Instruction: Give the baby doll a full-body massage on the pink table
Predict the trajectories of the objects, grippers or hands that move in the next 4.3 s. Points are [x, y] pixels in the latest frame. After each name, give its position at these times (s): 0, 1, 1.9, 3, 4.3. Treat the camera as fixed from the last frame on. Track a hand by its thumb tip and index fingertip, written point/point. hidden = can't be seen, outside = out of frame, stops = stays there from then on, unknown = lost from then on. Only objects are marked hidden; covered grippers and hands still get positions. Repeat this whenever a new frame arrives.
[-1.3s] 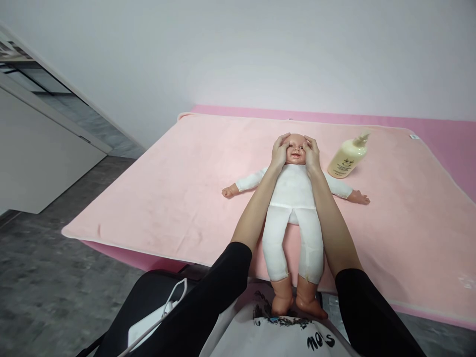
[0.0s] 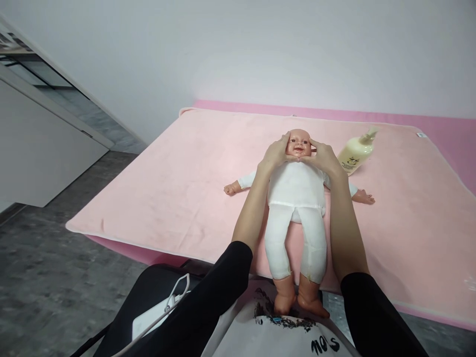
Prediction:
left hand: [300, 161]/[292, 133] [302, 158]/[291, 147] [289, 154]/[289, 152] [293, 156]/[291, 142] [327, 145]/[351, 139]
right hand: [298, 160]/[305, 141] [296, 158]/[305, 138] [305, 153]/[305, 140] [300, 155]/[308, 139] [373, 150]/[370, 122]

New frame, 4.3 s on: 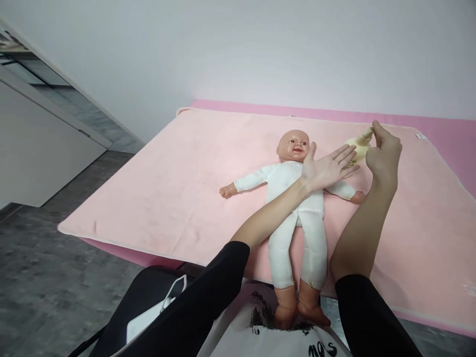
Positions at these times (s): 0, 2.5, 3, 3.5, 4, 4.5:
left hand: [324, 146]/[350, 139] [309, 194]/[291, 175] [281, 197]/[280, 181] [283, 203]/[280, 185] [285, 224]/[300, 213] [302, 222]/[314, 214]

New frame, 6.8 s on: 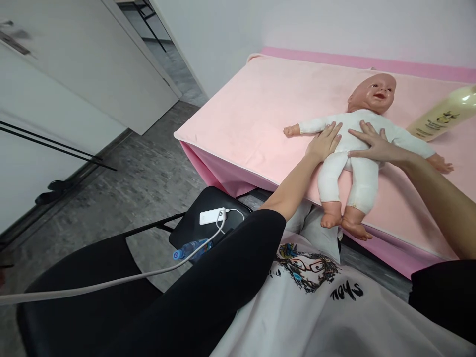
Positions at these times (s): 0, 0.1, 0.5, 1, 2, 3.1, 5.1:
left hand: [342, 135]/[341, 125] [341, 134]/[342, 124] [341, 136]/[341, 125] [357, 156]/[369, 144] [362, 156]/[372, 136] [357, 145]/[352, 126] unknown
right hand: [343, 150]/[347, 131] [343, 150]/[350, 128] [357, 139]/[370, 124] [385, 148]/[384, 135] [369, 148]/[357, 138] [366, 142]/[370, 129] [408, 138]/[437, 128]

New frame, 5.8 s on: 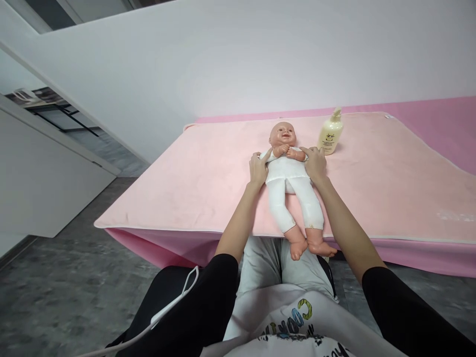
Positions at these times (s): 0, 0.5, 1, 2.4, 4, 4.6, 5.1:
left hand: [264, 163]/[272, 150] [266, 159]/[260, 142] [257, 152]/[241, 146] [265, 162]/[276, 148] unknown
right hand: [309, 157]/[299, 149] [309, 156]/[310, 146] [325, 149]/[342, 145] [303, 159]/[289, 149] [310, 153]/[320, 135] [303, 156]/[298, 144] [331, 151]/[341, 143]

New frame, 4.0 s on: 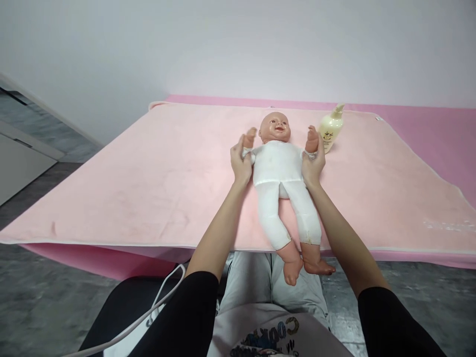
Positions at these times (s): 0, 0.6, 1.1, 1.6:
right hand: [307, 153]/[319, 133] [299, 155]/[293, 141] [327, 151]/[337, 143] [313, 149]/[333, 135]

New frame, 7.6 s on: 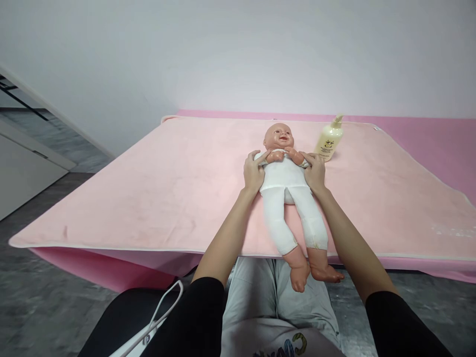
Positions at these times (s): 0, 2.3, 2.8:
right hand: [309, 168]/[299, 153] [310, 165]/[307, 149] [309, 169]/[302, 152]

